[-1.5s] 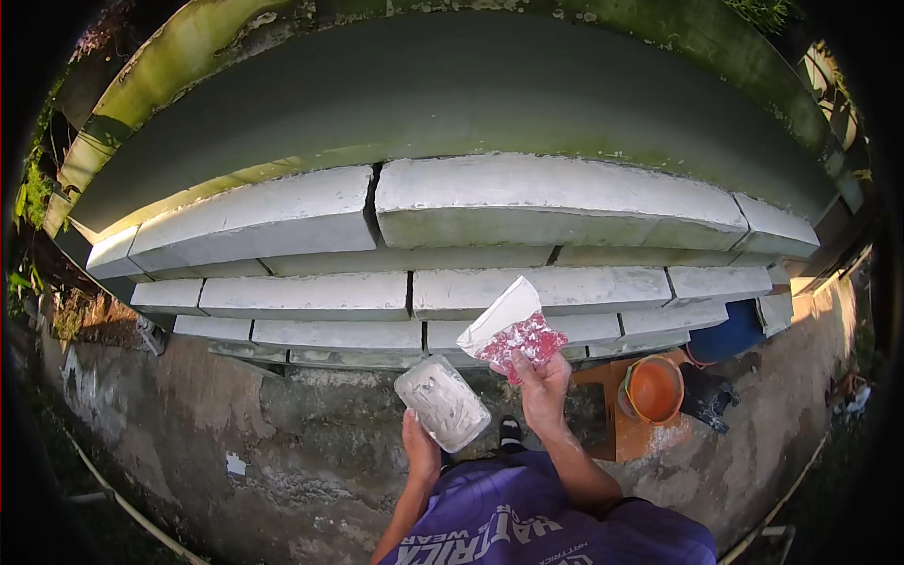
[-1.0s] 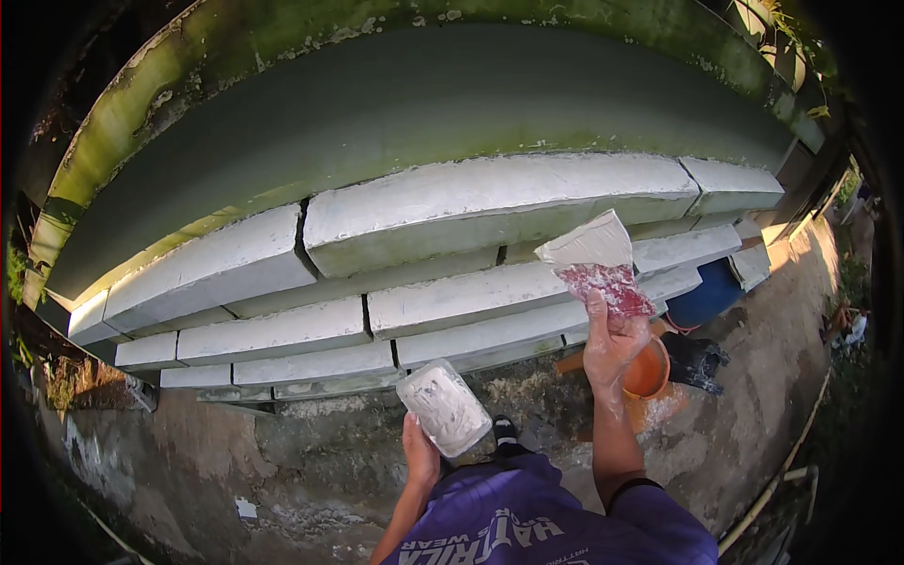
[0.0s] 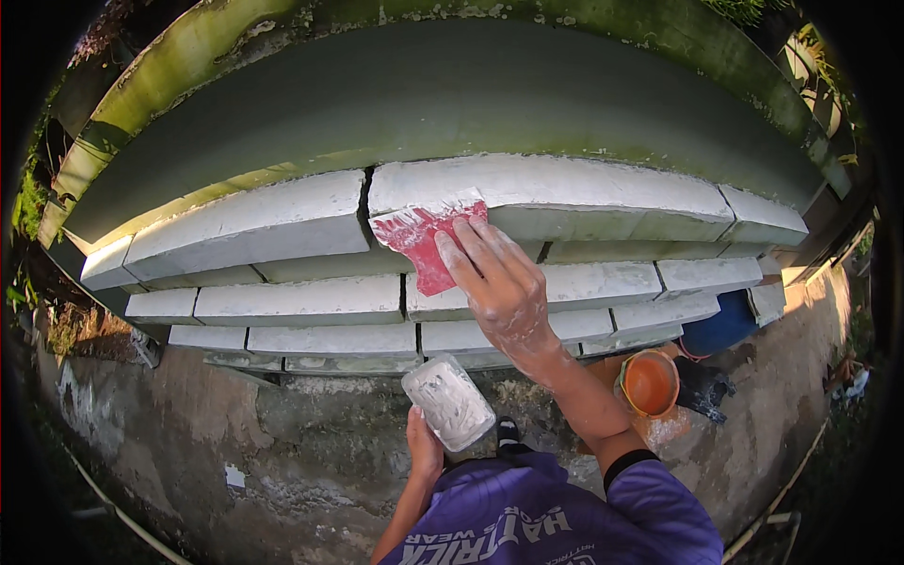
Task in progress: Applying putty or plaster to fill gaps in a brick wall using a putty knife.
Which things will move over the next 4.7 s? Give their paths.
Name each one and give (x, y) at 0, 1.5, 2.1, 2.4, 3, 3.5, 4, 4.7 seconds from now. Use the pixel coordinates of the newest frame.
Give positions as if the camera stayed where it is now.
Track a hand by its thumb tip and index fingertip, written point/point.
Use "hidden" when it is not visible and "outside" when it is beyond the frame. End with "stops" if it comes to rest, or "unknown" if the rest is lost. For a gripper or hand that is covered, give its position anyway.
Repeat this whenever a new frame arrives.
red plastic putty scraper: (428, 237) (496, 241) (517, 223) (633, 182) (635, 180) (660, 153) (644, 212) (492, 215)
clear plastic tub of putty: (448, 403) (443, 409) (442, 412) (446, 410) (453, 408) (460, 403) (467, 398) (458, 406)
right hand: (460, 267)/(448, 238) (496, 279)/(483, 252) (516, 259)/(512, 228) (646, 223)/(642, 188) (664, 183)/(649, 167) (685, 160)/(680, 132) (676, 239)/(649, 211) (495, 252)/(489, 217)

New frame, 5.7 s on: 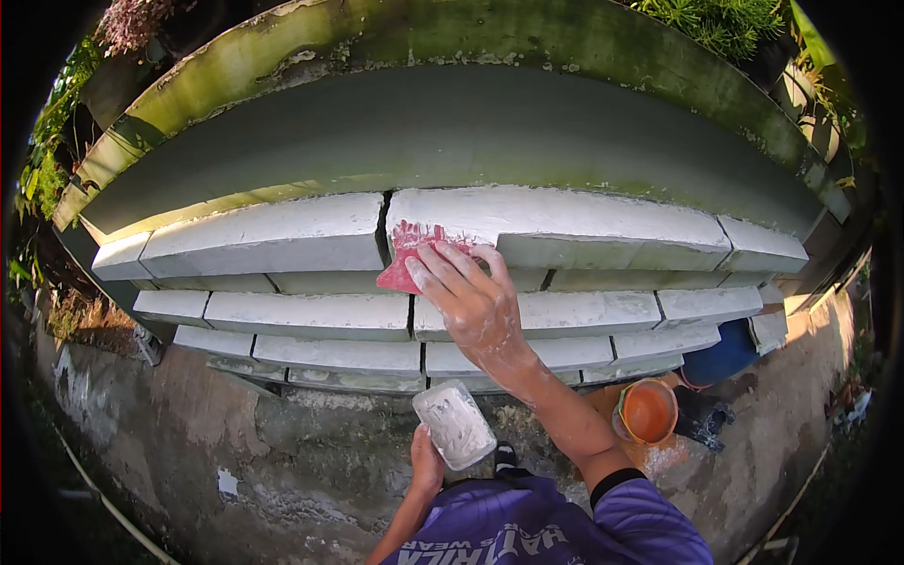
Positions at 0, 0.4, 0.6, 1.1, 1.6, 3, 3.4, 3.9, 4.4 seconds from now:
red plastic putty scraper: (431, 253) (419, 265) (452, 247) (459, 242) (444, 236) (511, 385) (522, 381) (444, 321) (453, 319)
clear plastic tub of putty: (455, 424) (451, 426) (448, 425) (451, 424) (448, 423) (470, 424) (451, 426) (441, 435) (434, 434)
left hand: (424, 428)/(434, 419) (419, 429)/(430, 420) (418, 429)/(428, 420) (421, 428)/(431, 419) (418, 428)/(428, 418) (439, 428)/(448, 419) (422, 429)/(430, 422) (411, 441)/(420, 431) (404, 443)/(412, 433)
right hand: (439, 287)/(428, 260) (430, 299)/(411, 273) (471, 291)/(443, 263) (477, 286)/(446, 260) (455, 280)/(431, 254) (526, 385)/(527, 372) (533, 389)/(531, 375) (454, 344)/(436, 326) (465, 345)/(443, 328)

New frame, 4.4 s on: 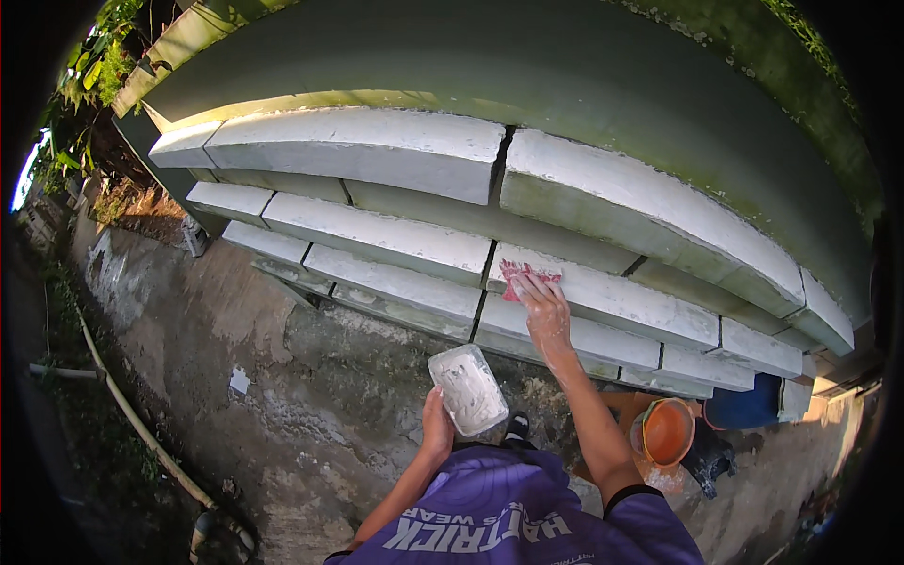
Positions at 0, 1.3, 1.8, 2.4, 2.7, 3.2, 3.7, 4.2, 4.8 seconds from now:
red plastic putty scraper: (527, 278) (524, 290) (518, 306) (509, 287) (505, 306) (518, 305) (521, 287) (509, 286) (561, 290)
right hand: (531, 308)/(514, 285) (522, 318)/(514, 298) (523, 327)/(510, 308) (508, 318)/(497, 296) (508, 330)/(494, 310) (513, 327)/(505, 306) (513, 320)/(506, 297) (505, 319)/(494, 293) (552, 320)/(540, 297)

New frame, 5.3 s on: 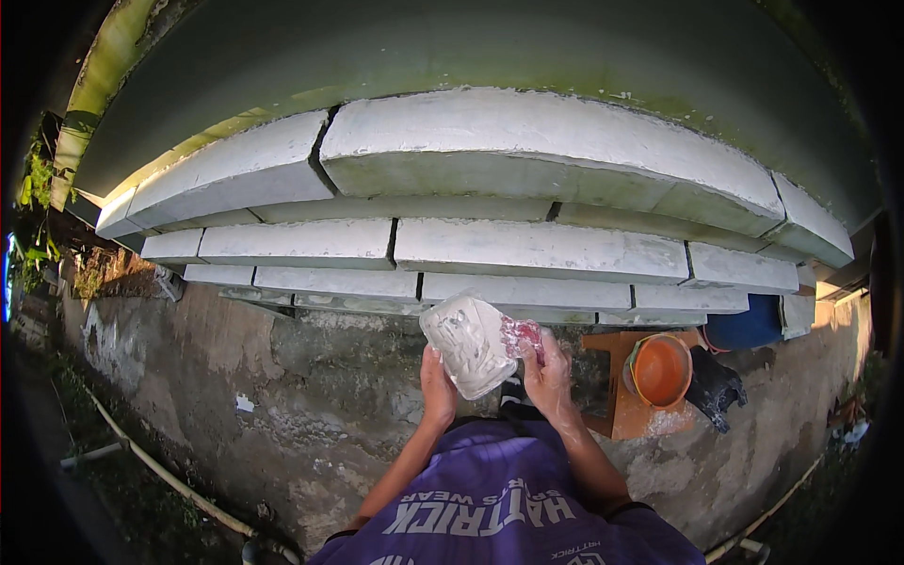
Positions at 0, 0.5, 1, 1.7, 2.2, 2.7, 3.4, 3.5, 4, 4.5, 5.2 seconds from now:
red plastic putty scraper: (511, 336) (523, 350) (524, 348) (518, 343) (510, 358) (487, 354) (605, 289) (608, 272) (583, 264) (569, 267) (526, 281)
clear plastic tub of putty: (468, 346) (473, 335) (469, 332) (457, 335) (433, 332) (430, 335) (445, 352) (451, 356) stops
left hand: (432, 352)/(440, 336) (448, 349)/(451, 333) (449, 356)/(437, 342) (445, 362)/(426, 349) (424, 360)/(414, 352) (425, 361)/(413, 354) (411, 366)/(421, 349) (416, 368)/(427, 351) (424, 371)/(433, 354) (423, 370)/(429, 353) (418, 366)/(427, 351)
right hand: (522, 346)/(525, 340) (532, 365)/(549, 349) (530, 362)/(548, 337) (527, 356)/(549, 329) (513, 379)/(538, 357) (493, 373)/(518, 354) (603, 308)/(633, 293) (609, 292)/(633, 276) (587, 293)/(594, 275) (582, 291)/(583, 278) (533, 313)/(520, 288)

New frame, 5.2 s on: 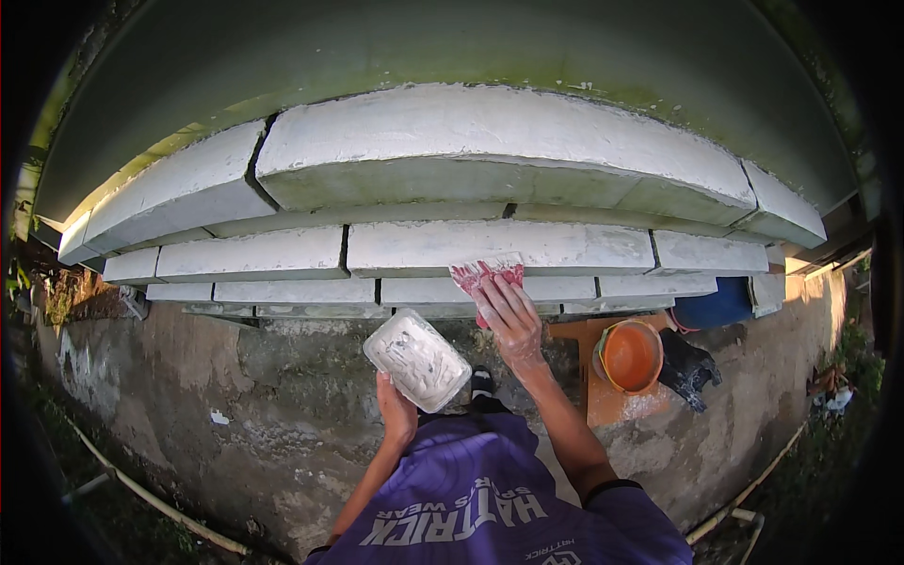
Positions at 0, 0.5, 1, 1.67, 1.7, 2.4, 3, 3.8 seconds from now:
red plastic putty scraper: (486, 281) (539, 278) (546, 265) (493, 274) (505, 266) (497, 275) (550, 249) (495, 298)
right hand: (496, 313)/(480, 289) (538, 305)/(530, 282) (542, 300)/(532, 268) (492, 313)/(479, 281) (499, 309)/(486, 277) (497, 305)/(488, 276) (536, 282)/(533, 246) (513, 325)/(499, 293)

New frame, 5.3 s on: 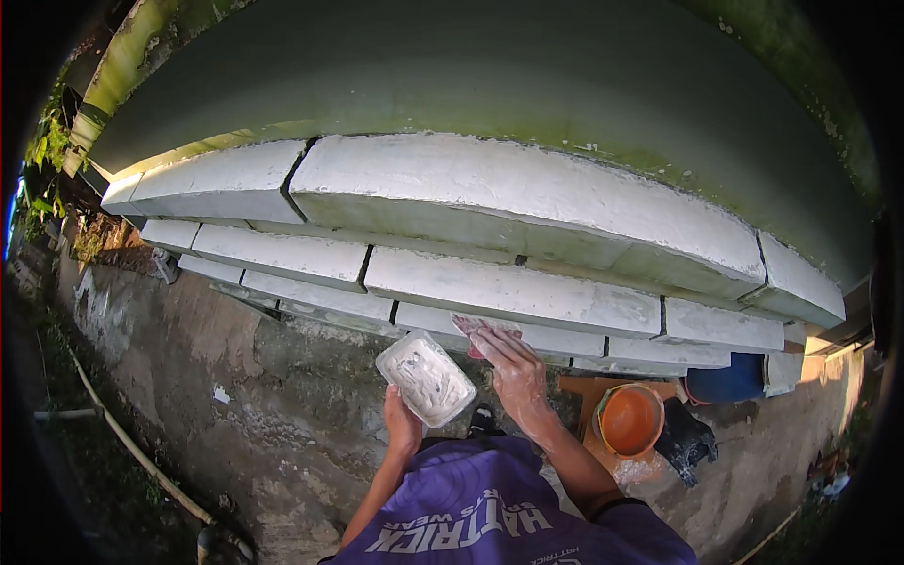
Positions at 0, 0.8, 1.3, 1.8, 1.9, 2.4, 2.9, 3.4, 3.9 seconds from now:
red plastic putty scraper: (484, 332) (498, 318) (454, 370) (448, 379) (447, 381) (439, 395) (478, 366) (490, 286) (477, 295)
clear plastic tub of putty: (425, 379) (431, 376) (433, 368) (432, 377) (428, 379) (416, 385) (414, 389) (409, 388) (419, 390)
left hand: (391, 387)/(407, 370) (400, 385)/(406, 370) (403, 376)/(411, 361) (401, 382)/(410, 370) (397, 383)/(407, 372) (383, 389)/(395, 374) (379, 391)/(392, 379) (374, 394)/(384, 379) (383, 394)/(391, 381)
right hand: (496, 358)/(479, 333) (508, 346)/(489, 321) (469, 379)/(476, 377) (465, 386)/(467, 380) (464, 387)/(465, 380) (456, 403)/(458, 394) (495, 376)/(496, 366) (519, 310)/(512, 291) (490, 318)/(483, 306)

